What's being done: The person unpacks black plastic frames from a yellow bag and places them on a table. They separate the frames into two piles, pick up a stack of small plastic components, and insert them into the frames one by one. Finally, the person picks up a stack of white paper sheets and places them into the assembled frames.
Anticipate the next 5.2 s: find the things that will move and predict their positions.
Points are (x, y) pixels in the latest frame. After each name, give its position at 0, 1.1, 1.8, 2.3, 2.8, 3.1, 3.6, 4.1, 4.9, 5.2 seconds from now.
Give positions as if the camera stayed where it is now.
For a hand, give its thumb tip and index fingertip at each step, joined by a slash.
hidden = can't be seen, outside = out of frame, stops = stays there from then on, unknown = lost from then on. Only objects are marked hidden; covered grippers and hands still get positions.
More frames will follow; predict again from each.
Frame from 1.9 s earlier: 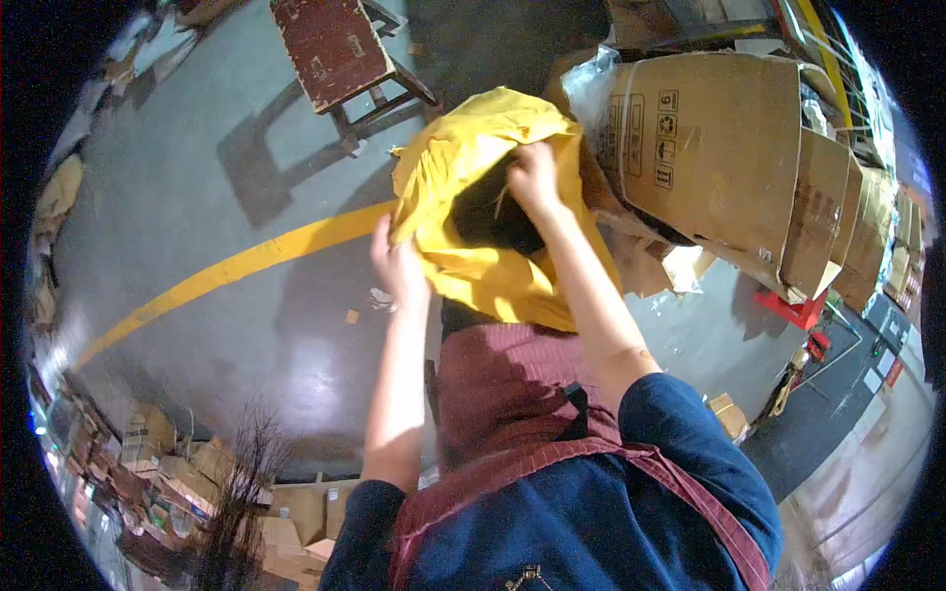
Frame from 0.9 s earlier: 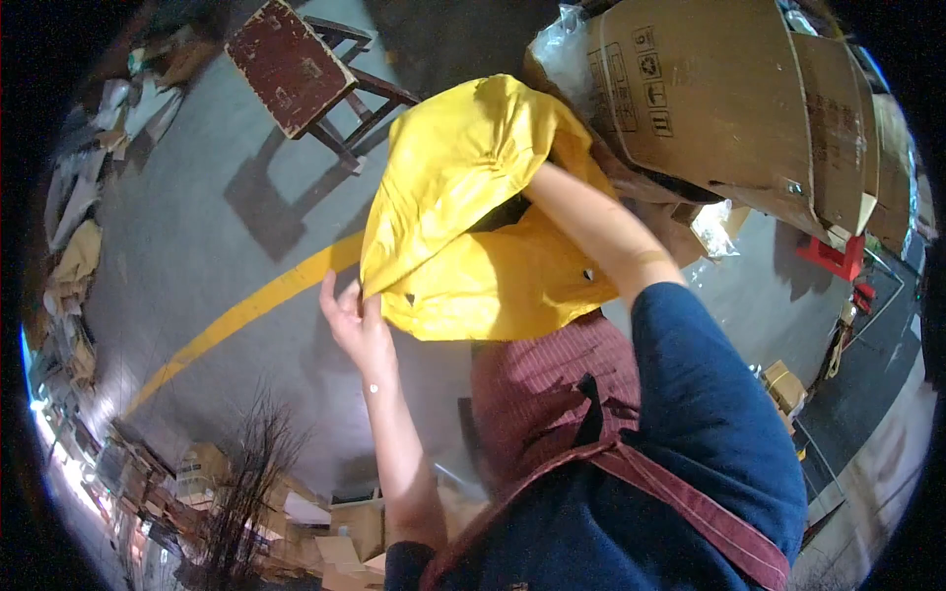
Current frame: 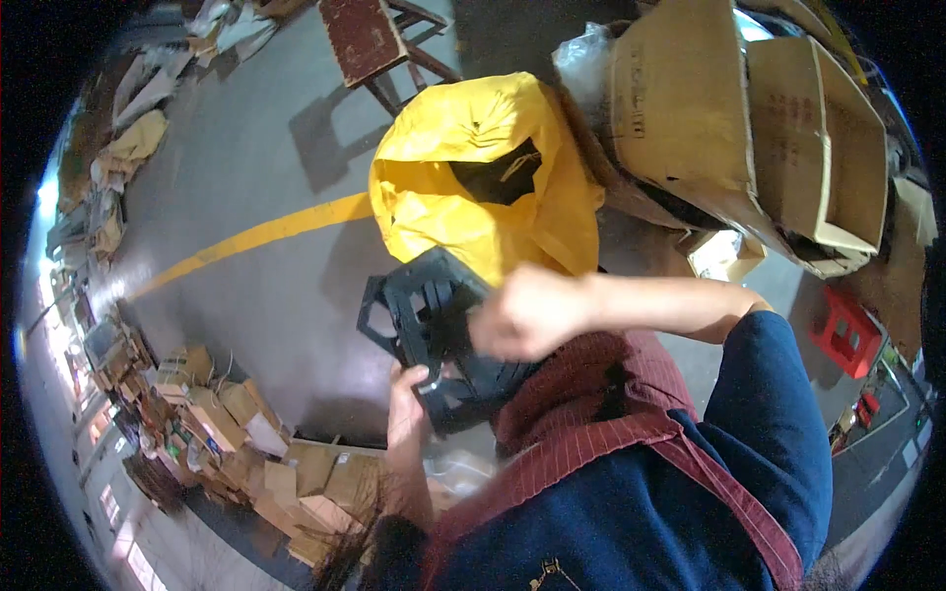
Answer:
stack of black plastic frames: (443, 337) (410, 372) (672, 404) (856, 344) hidden hidden hidden hidden hidden hidden
stack of black plastic frames: hidden (513, 190) (765, 435) (837, 383) (897, 292) (912, 235) hidden hidden hidden hidden
left hand: (422, 369)/(429, 344) (401, 389)/(402, 382) (633, 422)/(636, 399) (848, 334)/(846, 319) unknown
right hand: (501, 345)/(497, 340) (566, 227)/(553, 200) (783, 456)/(785, 445) (844, 412)/(842, 397) (898, 334)/(894, 325) (920, 269)/(916, 262) unknown

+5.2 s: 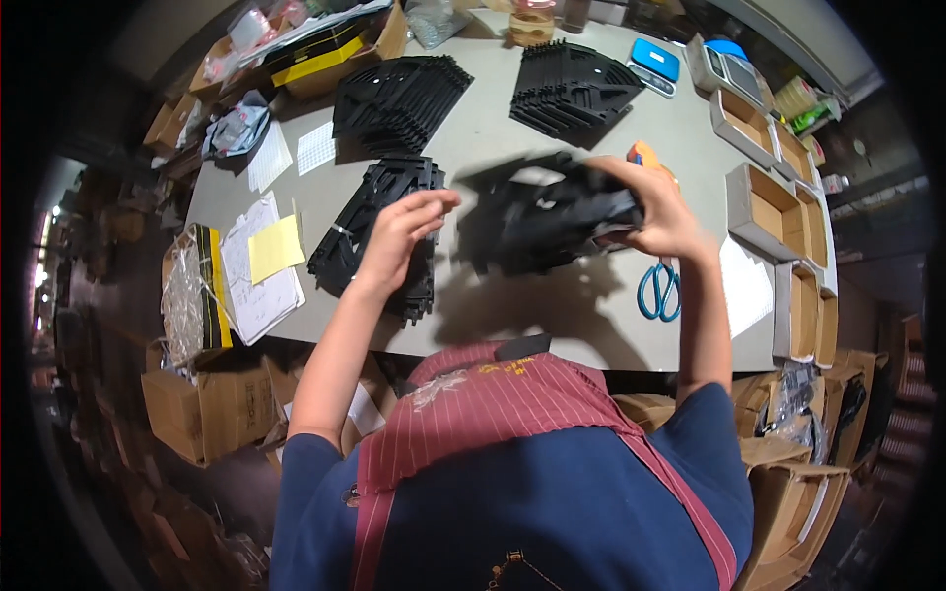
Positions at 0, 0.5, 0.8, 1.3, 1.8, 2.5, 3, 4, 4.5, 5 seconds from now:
stack of black plastic frames: (370, 233) (370, 233) (370, 233) (370, 233) (370, 233) (370, 233) (370, 233) (405, 226) (377, 258) (374, 257)
stack of black plastic frames: (547, 211) (552, 252) (553, 251) (553, 251) (553, 251) (553, 251) (552, 244) stops
clear plastic tie strap: (573, 269) (538, 249) (517, 238) (511, 224) (511, 201) (506, 217) (335, 232) (362, 307) hidden hidden
left hand: (436, 205)/(454, 196) (480, 302)/(487, 293) (508, 263)/(502, 249) (500, 226)/(502, 236) (496, 181)/(513, 192) (504, 228)/(501, 224) (280, 158)/(282, 162) (355, 190)/(369, 199) (298, 196)/(317, 199) (331, 246)/(325, 239)
right hand: (603, 233)/(587, 172) (522, 260)/(481, 255) (532, 247)/(551, 243) (521, 220)/(520, 220) (516, 221)/(525, 218) (513, 229)/(533, 190) (508, 225)/(516, 176) (435, 261)/(433, 234) (455, 280)/(415, 250) (346, 264)/(361, 251)

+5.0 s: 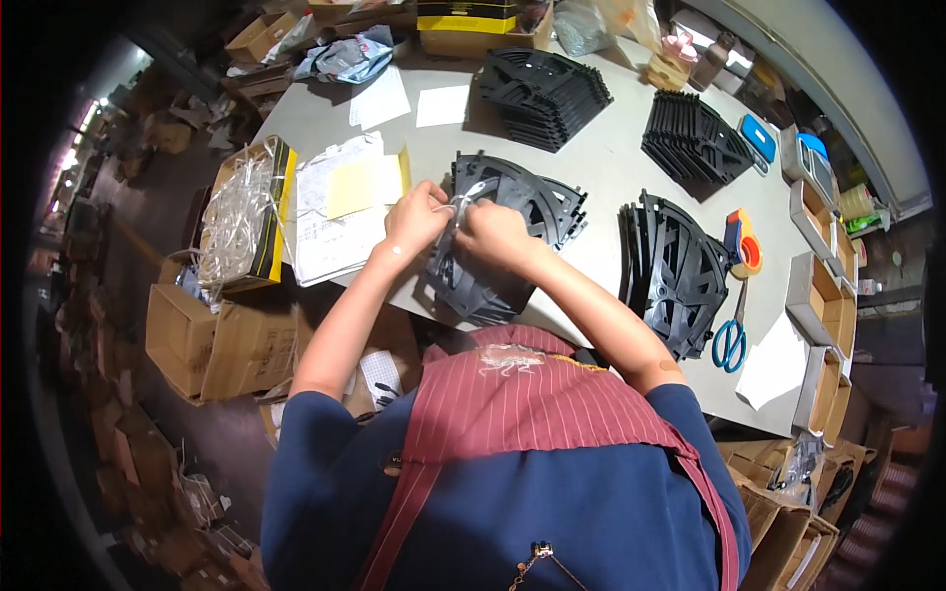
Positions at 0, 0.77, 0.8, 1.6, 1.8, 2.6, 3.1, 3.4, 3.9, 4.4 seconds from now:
stack of black plastic frames: (503, 236) (503, 236) (503, 236) (503, 236) (503, 236) (498, 239) (498, 238) (494, 236) (514, 230) (494, 195)
stack of black plastic frames: (676, 275) (676, 275) (676, 275) (676, 275) (676, 275) (676, 275) (676, 275) (676, 275) (666, 288) (617, 258)
clear plastic tie strap: (460, 204) (460, 206) (457, 204) (432, 208) (447, 212) (433, 232) (158, 173) (177, 160) hidden hidden
left hand: (448, 210)/(439, 201) (450, 199)/(455, 203) (448, 198)/(454, 204) (434, 212)/(441, 215) (446, 214)/(442, 218) (440, 232)/(445, 234) (173, 191)/(174, 198) (192, 172)/(192, 172) (526, 278)/(540, 234) (497, 262)/(517, 238)
right hand: (458, 233)/(475, 225) (483, 209)/(481, 200) (479, 214)/(479, 201) (449, 231)/(456, 219) (451, 232)/(448, 225) (459, 237)/(469, 191) (481, 230)/(481, 195) (522, 224)/(507, 204) (703, 315)/(724, 323) (633, 290)/(643, 298)

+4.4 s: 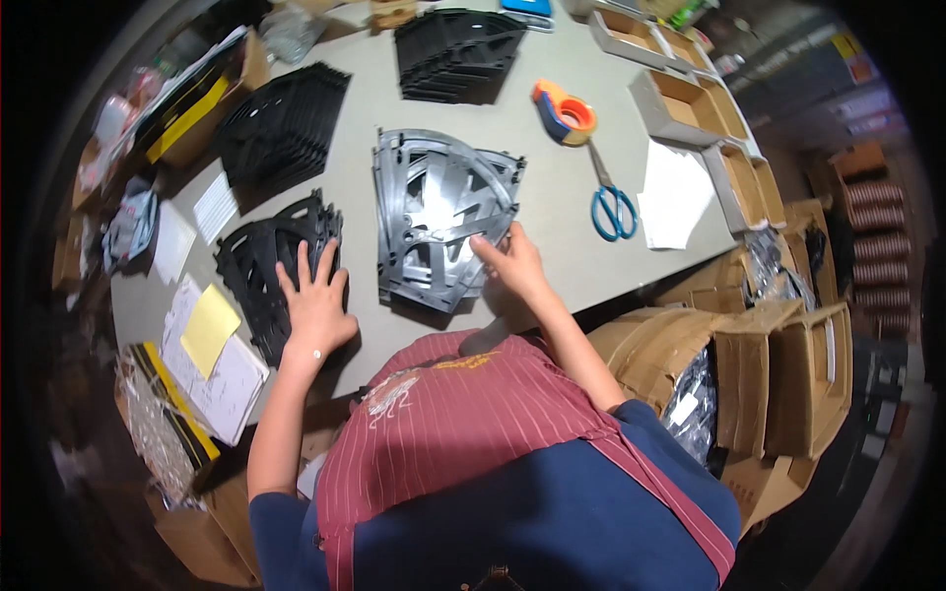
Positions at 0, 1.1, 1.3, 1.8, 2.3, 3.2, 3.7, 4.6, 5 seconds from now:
stack of black plastic frames: (281, 278) (266, 302) (261, 311) stops
stack of black plastic frames: (443, 219) (436, 213) (448, 208) (435, 226) (398, 234) (378, 256) (349, 268) (314, 268) (311, 295)
black fan-shaped plastic frame: hidden hidden hidden hidden hidden (440, 224) (506, 217) (489, 238) (489, 238)
left hand: (340, 314)/(341, 279) (299, 298)/(263, 276) (381, 232)/(356, 226) (397, 224)/(406, 224) (346, 251)/(354, 240) (345, 254)/(340, 245) (313, 288)/(315, 276) (309, 324)/(309, 290) (297, 298)/(300, 281)
right hand: (475, 240)/(493, 235) (479, 197)/(500, 156) (501, 203)/(517, 196) (503, 220)/(506, 230) (470, 188)/(469, 197) (522, 156)/(519, 146) (489, 178)/(493, 154) (318, 352)/(329, 320) (325, 302)/(328, 273)

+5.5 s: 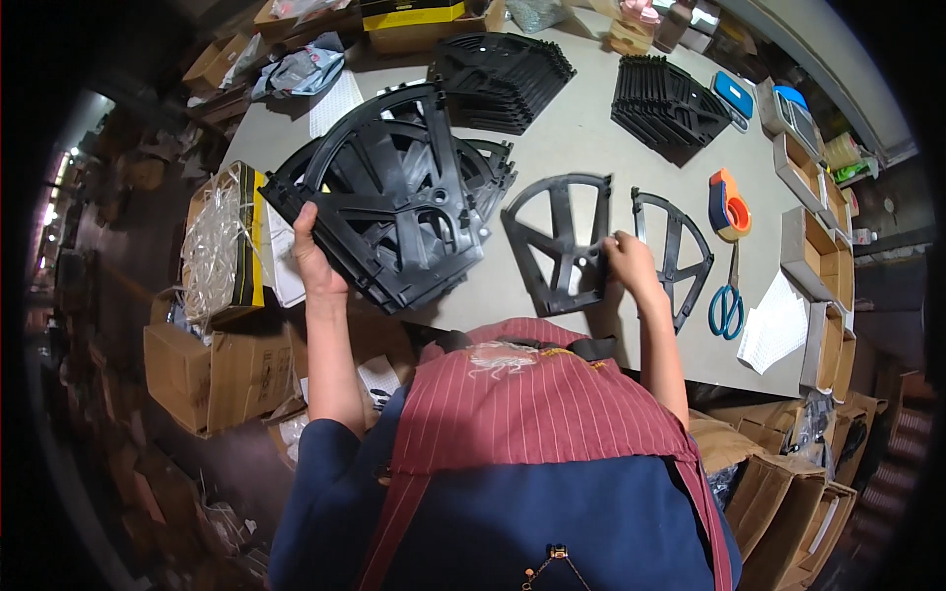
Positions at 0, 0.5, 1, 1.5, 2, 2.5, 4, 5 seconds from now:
stack of black plastic frames: (381, 199) (405, 214) (354, 194) (415, 225) (383, 215) (492, 227) (491, 221) (424, 221)
black fan-shaped plastic frame: hidden (505, 215) (553, 244) (574, 243) (574, 243) (574, 243) hidden hidden
black fan-shaped plastic frame: hidden hidden (379, 188) (485, 217) (704, 228) (679, 252) hidden hidden
left hand: (308, 207)/(329, 194) (344, 207)/(360, 198) (278, 206)/(296, 191) (388, 195)/(390, 191) (335, 203)/(343, 215) (441, 188)/(461, 196) (494, 205)/(501, 211) (384, 201)/(389, 197)
right hand: (602, 240)/(614, 247) (566, 194)/(564, 205) (592, 235)/(601, 229) (540, 196)/(549, 205) (656, 205)/(668, 194) (589, 216)/(585, 220) (510, 259)/(521, 224) (583, 223)/(585, 199)

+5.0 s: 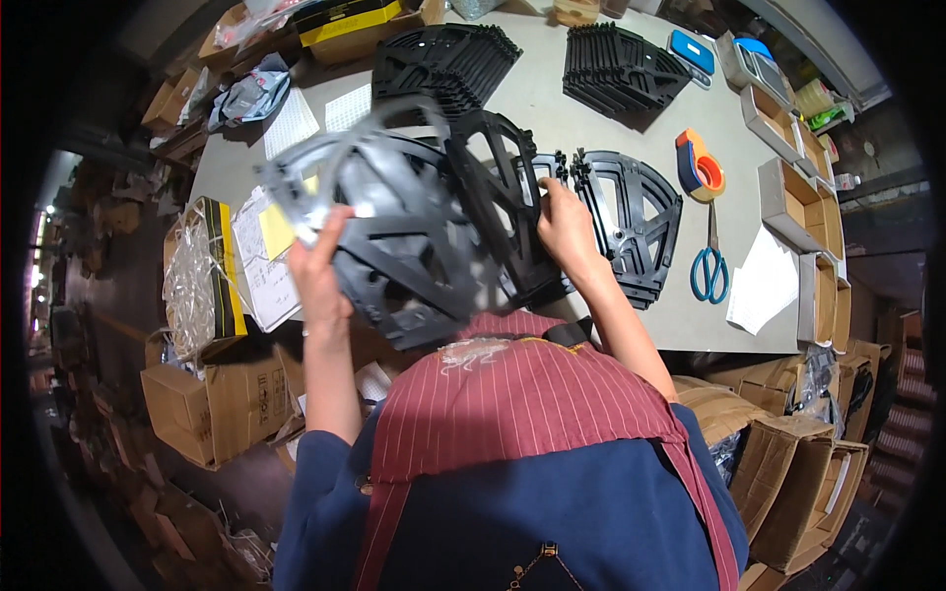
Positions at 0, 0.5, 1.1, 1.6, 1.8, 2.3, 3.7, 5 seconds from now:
stack of black plastic frames: (344, 192) (344, 192) (344, 192) (344, 192) (344, 192) (344, 192) (344, 192) (392, 216)
stack of black plastic frames: (377, 229) (374, 241) (435, 234) (428, 240) (436, 229) (479, 194) hidden hidden
black fan-shaped plastic frame: (503, 204) (522, 227) hidden hidden hidden hidden hidden hidden
black fan-shaped plastic frame: hidden (397, 214) (490, 194) (507, 190) (584, 136) (637, 232) hidden hidden
black fan-shaped plastic frame: hidden hidden hidden hidden hidden hidden (465, 201) (510, 216)
left hand: (333, 216)/(339, 210) (283, 226)/(311, 212) (387, 203)/(412, 195) (368, 210)/(403, 207) (356, 206)/(391, 197) (440, 201)/(453, 189) (451, 194)/(472, 174) (358, 204)/(367, 208)
right hand: (547, 206)/(546, 180) (504, 199)/(515, 196) (548, 155)/(533, 166) (575, 152)/(570, 137) (662, 132)/(651, 117) (459, 245)/(467, 198) (505, 242)/(512, 202) (555, 236)/(560, 207)

